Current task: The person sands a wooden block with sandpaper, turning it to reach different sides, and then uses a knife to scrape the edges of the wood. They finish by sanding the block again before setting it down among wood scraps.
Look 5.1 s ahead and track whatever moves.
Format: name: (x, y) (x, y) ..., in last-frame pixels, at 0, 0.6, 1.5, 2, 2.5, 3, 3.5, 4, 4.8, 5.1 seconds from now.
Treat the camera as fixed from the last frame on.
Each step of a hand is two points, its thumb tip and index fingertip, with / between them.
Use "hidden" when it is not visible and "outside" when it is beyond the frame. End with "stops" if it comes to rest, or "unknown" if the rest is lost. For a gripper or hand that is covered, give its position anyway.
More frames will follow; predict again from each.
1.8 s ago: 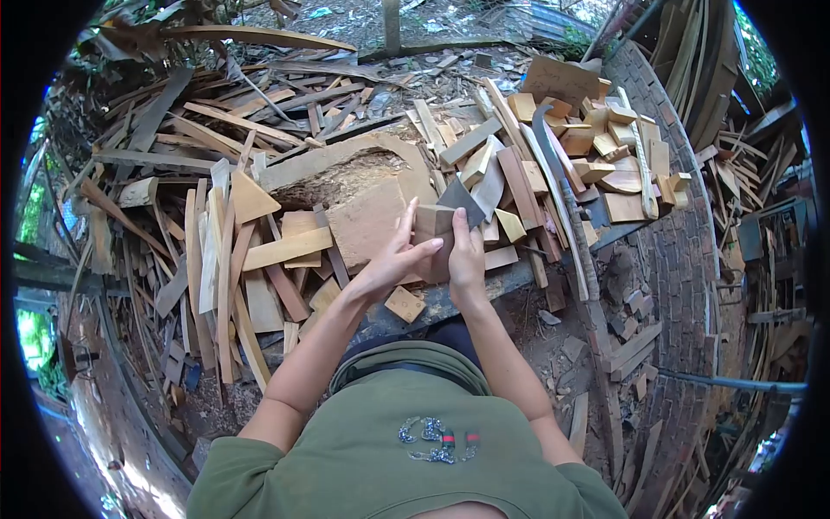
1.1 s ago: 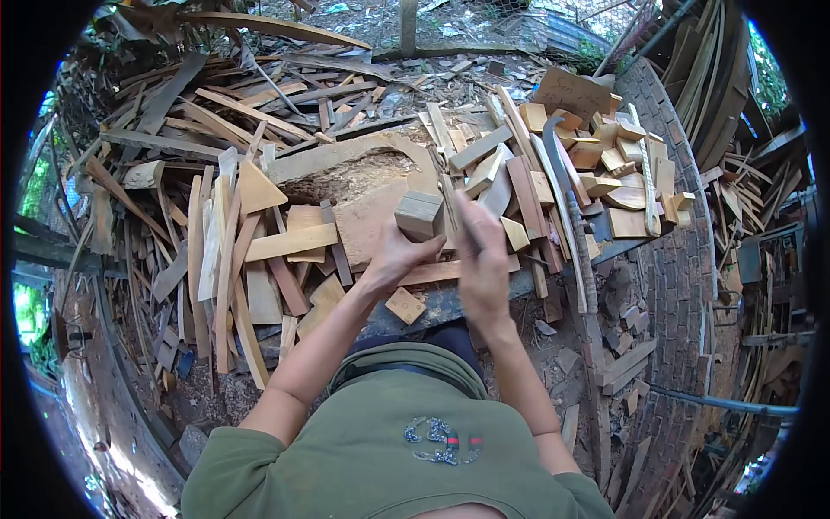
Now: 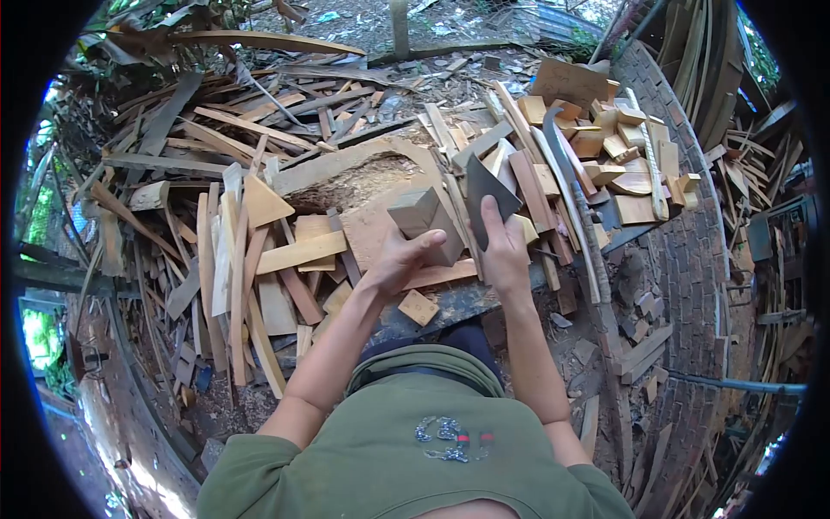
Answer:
thick grey-brown wooden block: (423, 221) (419, 212) (434, 213) (461, 232) (438, 224) (426, 229) (432, 231) (427, 236) (425, 236) (413, 228)
dark sandpaper sheet: (488, 199) (458, 204) (468, 221) (486, 196) (452, 202) (445, 225) (473, 222) (451, 206) (455, 212) (440, 231)
left hand: (445, 237)/(437, 212) (444, 232)/(429, 206) (450, 234)/(430, 186) (467, 258)/(453, 216) (456, 247)/(439, 208) (442, 248)/(421, 207) (420, 213)/(435, 209) (417, 210)/(427, 205) (395, 214)/(416, 203) (391, 205)/(421, 207)
right hand: (489, 198)/(468, 196) (454, 211)/(442, 219) (461, 229)/(460, 195) (489, 200)/(468, 211) (459, 228)/(453, 189) (452, 239)/(453, 204) (474, 219)/(462, 215) (444, 218)/(442, 184) (442, 226)/(443, 213) (434, 244)/(436, 203)

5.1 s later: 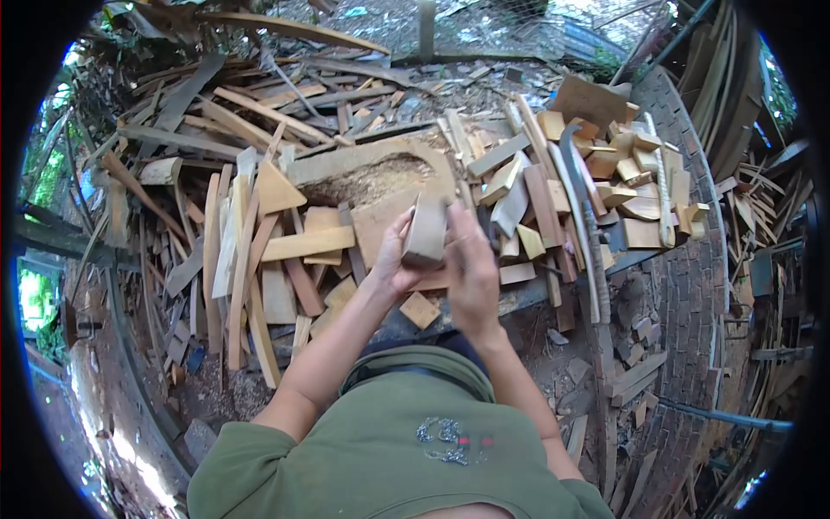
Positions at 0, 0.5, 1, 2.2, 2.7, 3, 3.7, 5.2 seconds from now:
thick grey-brown wooden block: (425, 231) (426, 214) (424, 232) (430, 245) (429, 240) (434, 242) (433, 239) (441, 256)
dark sandpaper sheet: (454, 236) (415, 239) (434, 229) (460, 199) (439, 242) (442, 236) (461, 217) (486, 202)
left hand: (406, 206)/(435, 210) (408, 209)/(437, 213) (411, 205)/(440, 210) (420, 216)/(448, 223) (414, 213)/(444, 222) (417, 210)/(445, 220) (417, 218)/(437, 212) (455, 253)/(438, 214)
right hand: (446, 249)/(453, 208) (422, 259)/(422, 219) (437, 251)/(439, 216) (459, 220)/(466, 196) (444, 261)/(446, 225) (448, 254)/(452, 215) (471, 230)/(467, 208) (476, 206)/(501, 186)

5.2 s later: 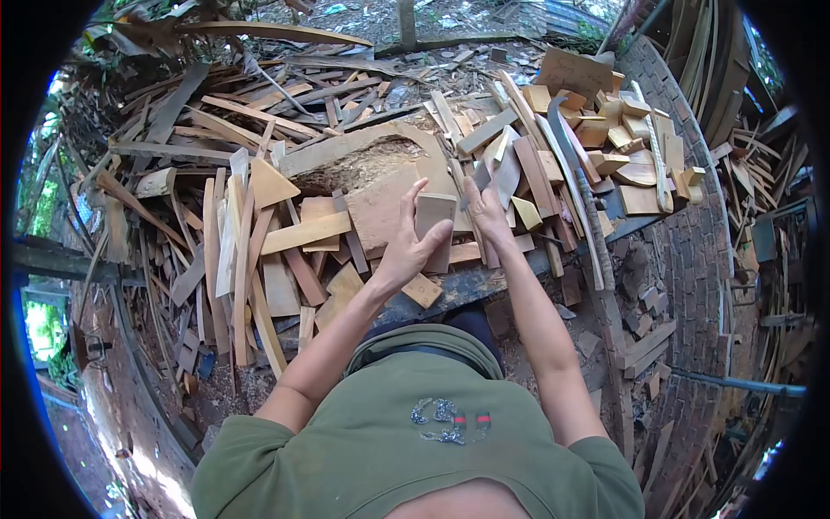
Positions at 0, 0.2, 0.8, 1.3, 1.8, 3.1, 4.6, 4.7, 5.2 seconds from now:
thick grey-brown wooden block: (434, 227) (444, 227) (469, 268) (531, 204) (563, 155) stops
dark sandpaper sheet: (479, 178) (461, 191) (461, 191) (461, 191) (461, 191) (532, 267) (515, 255) stops
small flat wooden piece: (521, 244) (521, 244) (521, 244) (521, 244) (521, 244) (514, 238) (463, 258) (452, 254) (407, 210)
left hand: (446, 220)/(427, 185) (456, 251)/(425, 194) (471, 277)/(477, 241) (448, 226)/(448, 220) (428, 290)/(416, 262) (504, 267)/(507, 250) (476, 277)/(459, 254) (466, 271)/(446, 247) (416, 213)/(408, 199)
right hand: (465, 176)/(489, 156) (472, 194)/(478, 173) (501, 255)/(483, 257) (554, 208)/(542, 206) (504, 246)/(496, 248) (538, 266)/(541, 258) (478, 238)/(469, 245) (477, 239)/(464, 242) (514, 264)/(508, 264)

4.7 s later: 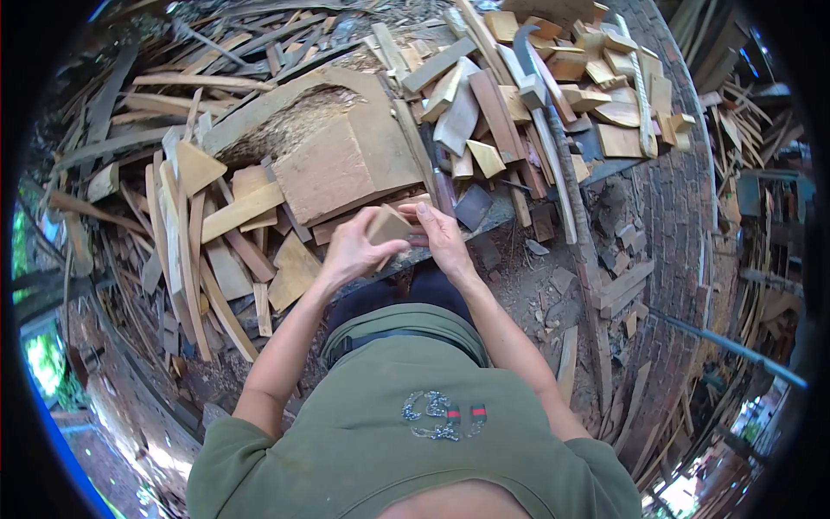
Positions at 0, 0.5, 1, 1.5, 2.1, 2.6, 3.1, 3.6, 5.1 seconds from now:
small flat wooden piece: (389, 227) (334, 178) (339, 176) (342, 174) (361, 174) (362, 172) (363, 168) (360, 174) (376, 170)
long hooked knife: (556, 127) (556, 127) (554, 114) (558, 102) (392, 168) (384, 162) (396, 145) (395, 170) (406, 164)
left hand: (406, 247)/(384, 215) (349, 176)/(340, 159) (349, 182)/(333, 157) (355, 181)/(336, 158) (369, 186)/(355, 160) (368, 185)/(352, 160) (367, 183)/(356, 156) (360, 192)/(351, 159) (378, 180)/(361, 156)
right hand: (417, 208)/(404, 209) (472, 220)/(465, 218) (558, 134)/(568, 120) (563, 124)/(572, 116) (407, 210)/(417, 207) (399, 200)/(413, 191) (412, 191)/(429, 190) (415, 211)/(429, 206) (427, 198)/(438, 196)

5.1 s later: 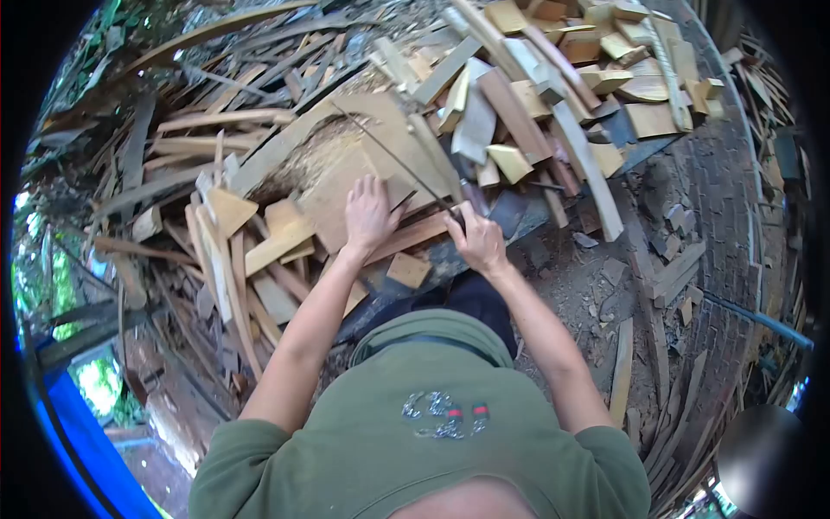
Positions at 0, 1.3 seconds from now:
small flat wooden piece: (397, 193) (363, 194)
long hooked knife: (424, 184) (583, 128)
left hand: (400, 204)/(378, 183) (377, 200)/(351, 188)
right hand: (448, 219)/(460, 214) (550, 158)/(562, 136)

